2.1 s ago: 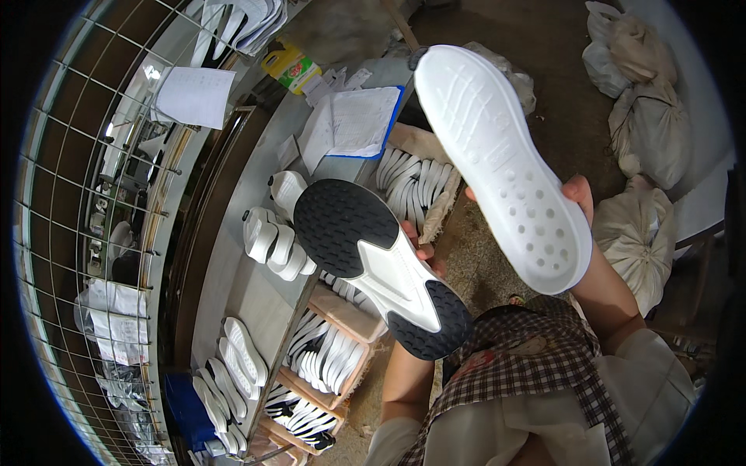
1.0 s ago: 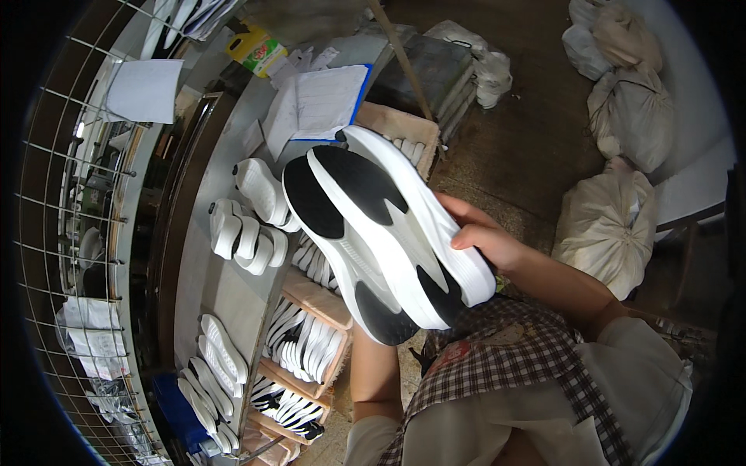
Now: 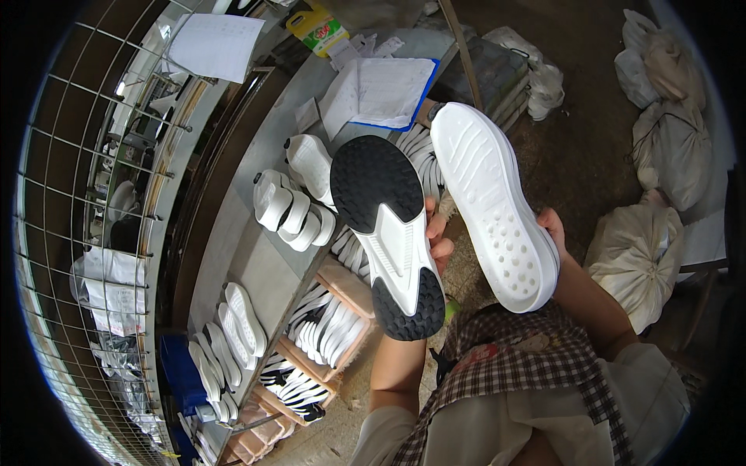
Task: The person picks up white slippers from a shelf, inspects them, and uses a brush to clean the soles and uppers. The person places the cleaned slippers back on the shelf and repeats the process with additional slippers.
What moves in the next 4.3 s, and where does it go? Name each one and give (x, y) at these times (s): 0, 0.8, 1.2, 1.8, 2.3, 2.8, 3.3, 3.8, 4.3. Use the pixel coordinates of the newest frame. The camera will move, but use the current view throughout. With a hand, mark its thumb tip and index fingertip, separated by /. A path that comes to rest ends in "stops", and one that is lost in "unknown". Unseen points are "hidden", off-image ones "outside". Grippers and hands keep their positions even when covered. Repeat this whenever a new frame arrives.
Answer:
pair of white shoe soles with black tread: (494, 207) (454, 231) (448, 228) (502, 222) (527, 217) (554, 212) (582, 206) (575, 219) (573, 220)
single white shoe sole with black tread: (389, 238) (424, 236) (413, 240) (462, 225) (485, 220) (511, 214) (539, 208) (530, 227) (526, 228)
stacked pair of white shoe soles: (279, 202) (279, 202) (279, 202) (279, 206) (276, 202) (279, 247) (372, 254) (377, 262) (384, 255)
left hand: (382, 226)/(411, 198) (418, 212)/(416, 202) (334, 244)/(308, 221) (260, 199)/(275, 199) (260, 198)/(272, 197) (271, 242)/(289, 221) (374, 263)/(392, 218) (370, 276)/(390, 235) (364, 286)/(396, 236)
right hand: (539, 219)/(494, 214) (465, 229)/(448, 211) (462, 202)/(434, 212) (533, 185)/(482, 187) unknown

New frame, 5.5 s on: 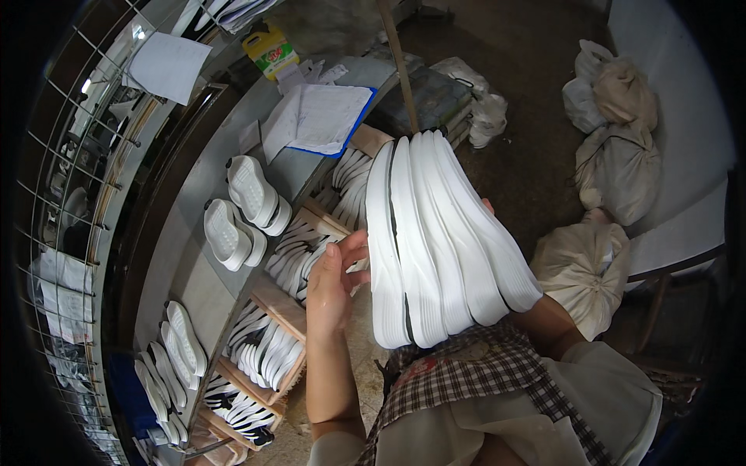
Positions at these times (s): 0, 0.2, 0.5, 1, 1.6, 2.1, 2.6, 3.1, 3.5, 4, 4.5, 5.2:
pair of white shoe soles with black tread: (480, 231) (480, 228) (479, 224) (482, 220) (469, 227) (448, 235) (340, 274) (201, 312) (188, 282) (168, 306) (234, 451) outside
single white shoe sole with black tread: (429, 242) (433, 237) (436, 233) (442, 227) (433, 237) (408, 250) (294, 310) (204, 343) (203, 312) (180, 337) (155, 366) hidden
stacked pair of white shoe soles: (394, 249) (394, 246) (388, 244) (390, 237) (380, 247) (366, 264) (291, 314) (218, 339) (226, 319) (202, 347) (202, 347) hidden
left hand: (328, 243)/(362, 233) (335, 242)/(363, 233) (344, 242)/(362, 230) (370, 246)/(370, 225) (370, 252)/(362, 226) (365, 284)/(344, 253) (293, 351)/(260, 318) (208, 339)/(202, 331) (199, 304)/(203, 298) (161, 334)/(157, 323) (227, 447)/(192, 428) outside
right hand: (496, 211)/(461, 214) (495, 209)/(462, 211) (483, 201)/(451, 203) (489, 198)/(459, 198) (486, 203)/(459, 195) (460, 213)/(432, 209) (333, 260)/(310, 263) (186, 289)/(189, 297) (183, 272)/(188, 276) (162, 286)/(165, 299) (222, 443)/(231, 446) outside

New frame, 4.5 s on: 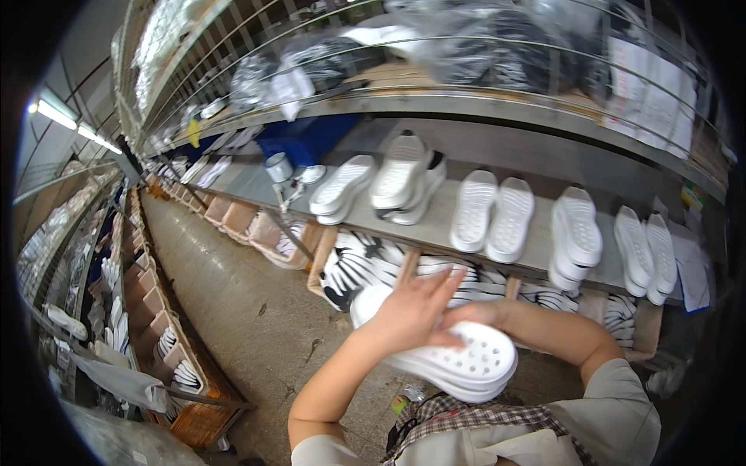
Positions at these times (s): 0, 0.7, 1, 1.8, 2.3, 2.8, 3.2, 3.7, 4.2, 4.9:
pair of white shoe soles with black tread: (443, 347) (246, 305) (224, 271) (225, 234) (233, 240) (234, 249) stops
small white scrub brush: hidden (278, 195) (278, 195) (296, 195) (280, 164) (289, 159) (216, 222) (213, 214) (218, 210) (216, 217)
left hand: (456, 340)/(453, 276) (236, 308)/(247, 303) (218, 276)/(232, 267) (220, 230)/(230, 226) (230, 233)/(237, 232) stops
right hand: (443, 324)/(419, 325) (249, 320)/(251, 298) (231, 278)/(233, 262) (296, 199)/(303, 198) (285, 158)/(286, 155) (290, 159)/(295, 158) (219, 226)/(218, 224) (216, 218)/(216, 215) stops

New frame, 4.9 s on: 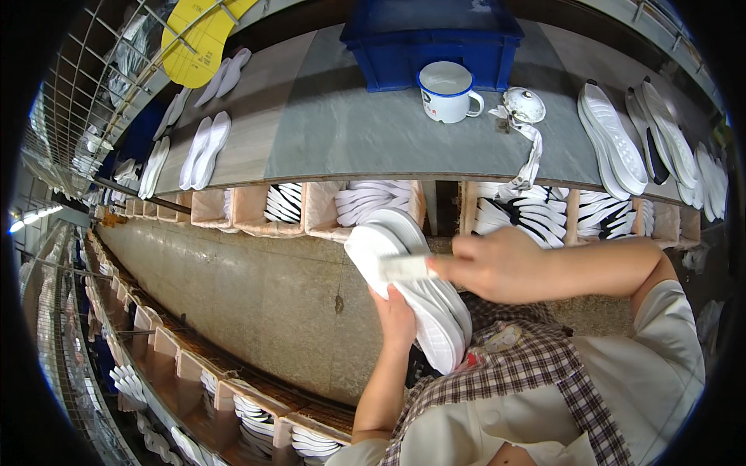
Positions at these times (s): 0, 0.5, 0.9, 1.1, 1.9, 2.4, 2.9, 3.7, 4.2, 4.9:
pair of white shoe soles with black tread: (410, 291) (411, 289) (413, 283) (412, 287) (411, 288) (411, 287) (408, 290) (380, 285) (337, 290) (343, 282)
small white scrub brush: (414, 268) (384, 233) (405, 239) (388, 227) (390, 216) (408, 235) (405, 246) (364, 132) (420, 293) (407, 276)
left hand: (391, 280)/(381, 265) (387, 280)/(374, 266) (388, 280)/(371, 264) (390, 278)/(377, 265) (392, 284)/(376, 269) (393, 283)/(376, 268) (388, 284)/(372, 270) (366, 277)/(370, 263) (325, 291)/(318, 274) (360, 278)/(298, 285)
right hand: (448, 269)/(429, 259) (424, 249)/(404, 231) (434, 250)/(417, 233) (429, 248)/(413, 231) (439, 248)/(425, 233) (436, 254)/(420, 232) (444, 263)/(440, 257) (402, 165)/(387, 150) (454, 304)/(438, 287) (448, 297)/(435, 279)

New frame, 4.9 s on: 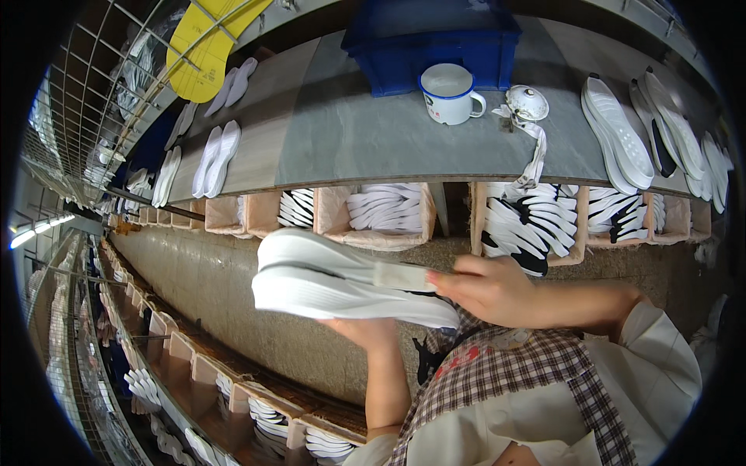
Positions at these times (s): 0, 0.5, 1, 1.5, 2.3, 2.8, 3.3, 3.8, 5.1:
pair of white shoe soles with black tread: (352, 284) (355, 281) (362, 279) (351, 286) (382, 292) (388, 289) (391, 281) (394, 290) (401, 302)
small white scrub brush: (410, 277) (412, 272) (402, 265) (427, 290) (448, 153) (460, 138) stops
small dark red sandpaper piece: (505, 123) (505, 123) (505, 123) (505, 123) (505, 123) (507, 123) (501, 94) (457, 74) (429, 319)
left hand: (368, 280)/(308, 288) (355, 287)/(310, 285) (368, 281)/(324, 278) (332, 296)/(334, 273) (358, 280)/(373, 270) (373, 279)/(389, 260) (382, 276)/(392, 261) (374, 284)/(393, 274) (389, 297)/(390, 284)
right hand: (453, 297)/(439, 279) (456, 291)/(440, 274) (439, 276)/(420, 255) (467, 302)/(445, 287) (456, 162)/(456, 162) (502, 129)/(510, 126) (499, 104)/(496, 97) (454, 85)/(454, 80) (454, 326)/(454, 316)

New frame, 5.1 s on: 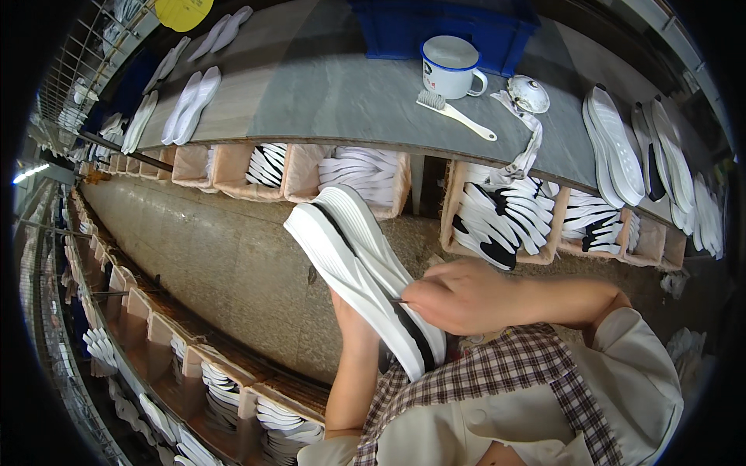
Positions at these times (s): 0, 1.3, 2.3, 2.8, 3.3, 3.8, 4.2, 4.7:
small dark red sandpaper piece: (400, 301) (420, 306) (439, 277) (421, 283) (422, 282) (423, 282) (415, 266) (420, 313)
left hand: (354, 270)/(356, 255) (378, 275)/(369, 254) (357, 277)/(363, 261) (366, 280)/(373, 265) (372, 281)/(379, 270) (374, 280)/(380, 270) (376, 280)/(384, 266) (367, 275)/(370, 260)
right hand: (425, 311)/(426, 300) (440, 315)/(439, 305) (440, 287)/(439, 271) (429, 293)/(429, 281) (428, 291)/(429, 279) (428, 292)/(429, 279) (423, 276)/(425, 267) (438, 322)/(438, 315)

